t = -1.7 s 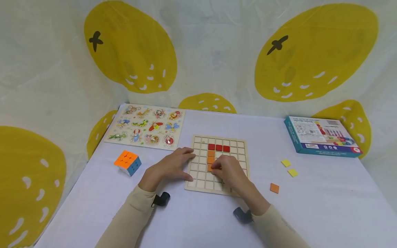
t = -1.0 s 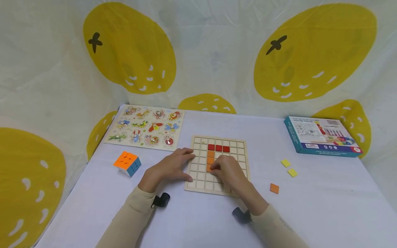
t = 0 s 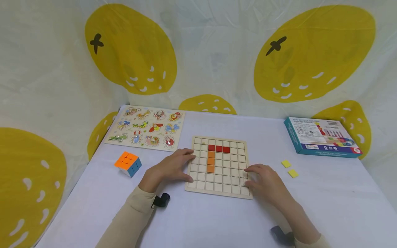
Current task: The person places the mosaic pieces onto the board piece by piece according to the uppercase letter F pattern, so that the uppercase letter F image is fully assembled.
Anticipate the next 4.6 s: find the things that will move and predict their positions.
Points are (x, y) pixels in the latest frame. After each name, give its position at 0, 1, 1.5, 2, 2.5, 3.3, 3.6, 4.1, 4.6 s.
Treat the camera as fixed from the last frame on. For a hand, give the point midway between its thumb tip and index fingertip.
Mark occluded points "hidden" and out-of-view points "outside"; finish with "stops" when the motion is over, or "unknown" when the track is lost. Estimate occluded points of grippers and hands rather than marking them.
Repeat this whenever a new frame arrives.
orange square mosaic tile: (274, 189) (274, 191) (271, 187) (260, 178) (241, 174) (213, 179) (211, 179) stops
right hand: (249, 179) (275, 193) (273, 189) (262, 178) (244, 177) (217, 181) stops

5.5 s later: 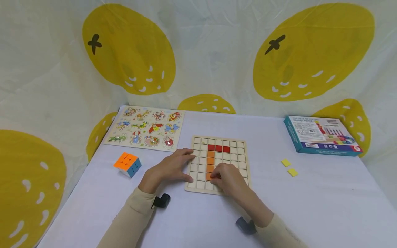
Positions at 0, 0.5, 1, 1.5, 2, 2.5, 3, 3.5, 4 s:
yellow square mosaic tile: (285, 163) (285, 163) (285, 163) (285, 164) (283, 166) (280, 165) (262, 161) (237, 164) (225, 163)
right hand: (215, 181) (220, 182) (267, 161) (287, 167) (287, 170) (282, 170) (264, 163) (241, 165) (229, 165)

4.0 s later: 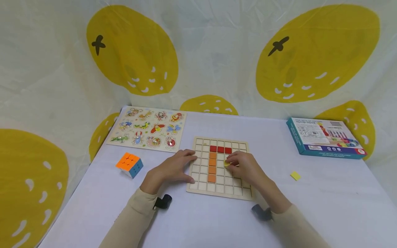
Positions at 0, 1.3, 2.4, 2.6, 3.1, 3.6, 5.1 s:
yellow square mosaic tile: (296, 176) (296, 176) (296, 176) (296, 176) (296, 176) (295, 177) (286, 176)
right hand: (231, 166) (225, 167) (230, 165) (243, 165) (288, 172) (298, 177) (290, 178)

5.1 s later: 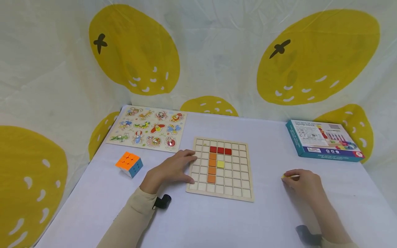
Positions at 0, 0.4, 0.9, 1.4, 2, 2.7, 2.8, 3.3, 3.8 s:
yellow square mosaic tile: (286, 178) (267, 168) (242, 167) (233, 166) (229, 165) stops
right hand: (290, 179) (271, 172) (247, 169) (237, 168) stops

